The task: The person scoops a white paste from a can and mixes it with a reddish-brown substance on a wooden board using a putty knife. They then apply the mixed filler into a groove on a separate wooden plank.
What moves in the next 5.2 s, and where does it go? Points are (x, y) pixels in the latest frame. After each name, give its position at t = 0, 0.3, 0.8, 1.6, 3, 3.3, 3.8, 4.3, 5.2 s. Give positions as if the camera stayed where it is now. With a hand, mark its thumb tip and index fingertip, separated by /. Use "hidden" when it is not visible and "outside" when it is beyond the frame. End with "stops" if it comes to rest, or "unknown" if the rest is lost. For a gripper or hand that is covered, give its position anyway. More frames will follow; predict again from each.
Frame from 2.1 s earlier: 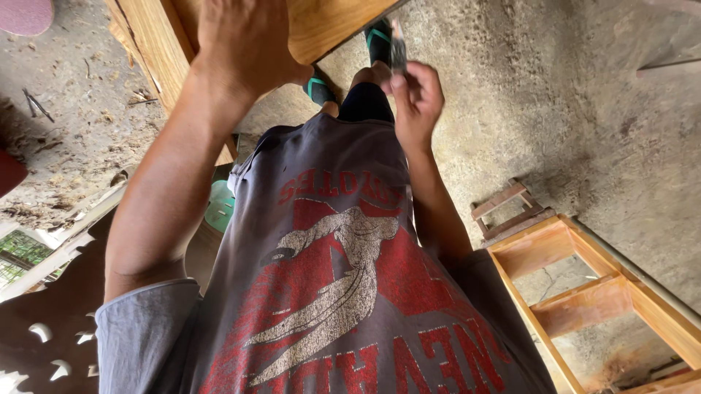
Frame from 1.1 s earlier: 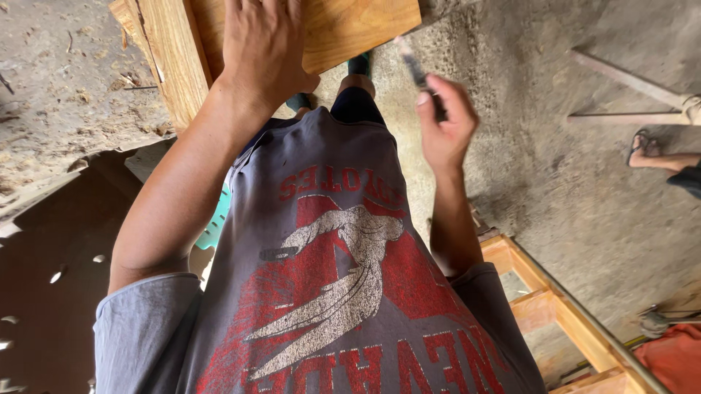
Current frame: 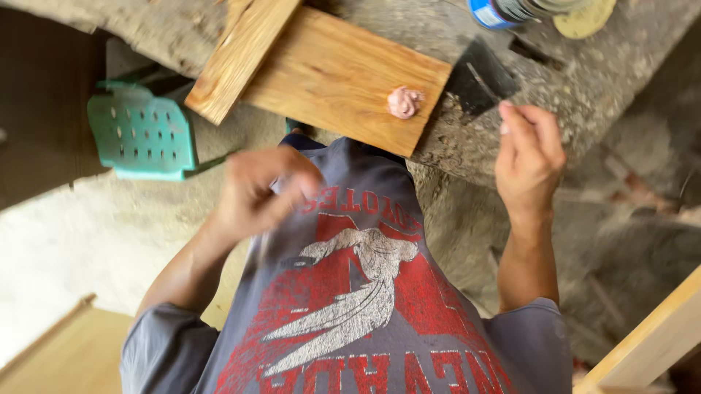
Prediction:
small knife with black handle: (491, 93) (438, 106) (405, 88) (493, 125) (439, 125) (448, 76) (466, 57) (465, 54) (457, 54)
narrow grooved wooden plank: (243, 53) (243, 53) (243, 53) (320, 1) (337, 50) (371, 58) (402, 64) stops
left hand: (319, 189)/(316, 189) outside/(396, 391) outside (323, 47)/outside (318, 83)/(336, 27) (340, 110)/(361, 48) (360, 125)/(382, 62) stops
right hand: (506, 118)/(504, 104) (462, 118)/(452, 103) (430, 94)/(427, 81) (493, 142)/(502, 127) (456, 141)/(458, 122) (448, 98)/(462, 75) (451, 93)/(470, 63) (452, 100)/(467, 64) (442, 99)/(459, 70)

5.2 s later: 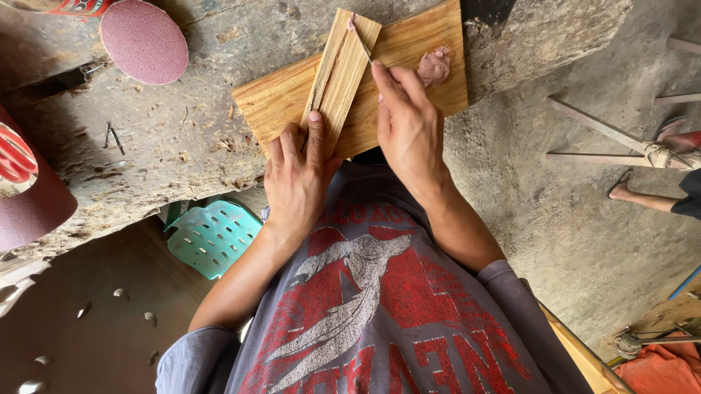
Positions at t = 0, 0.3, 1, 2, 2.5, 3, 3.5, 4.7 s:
small knife with black handle: (367, 53) (382, 60) (387, 49) (381, 72) (361, 90) (376, 64) (380, 45) (387, 52)
right hand: (385, 95)/(379, 64) (391, 92)/(381, 66) (405, 82)/(392, 55) (393, 97)/(379, 71) (373, 119)/(361, 91) (387, 82)/(374, 68) (405, 78)/(391, 51) (410, 69)/(401, 49)

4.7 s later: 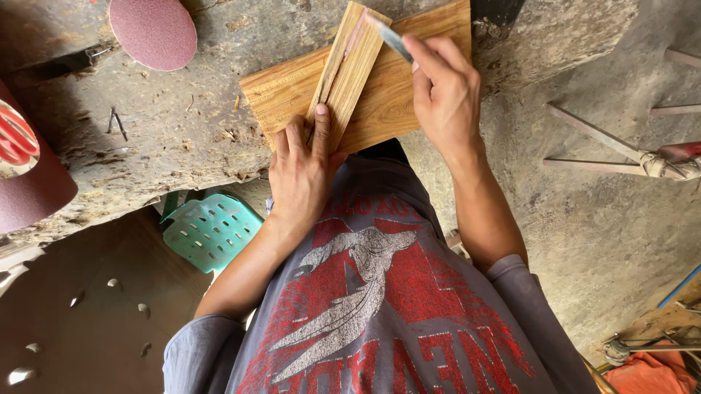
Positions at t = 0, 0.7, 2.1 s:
small knife with black handle: (396, 44) (387, 80) (393, 48)
narrow grooved wooden plank: (342, 85) (347, 74) (355, 75)
left hand: (341, 159)/(317, 101) (341, 149)/(322, 95) (348, 169)/(339, 119)
right hand: (420, 61)/(412, 41) (415, 92)/(409, 75) (409, 82)/(407, 50)

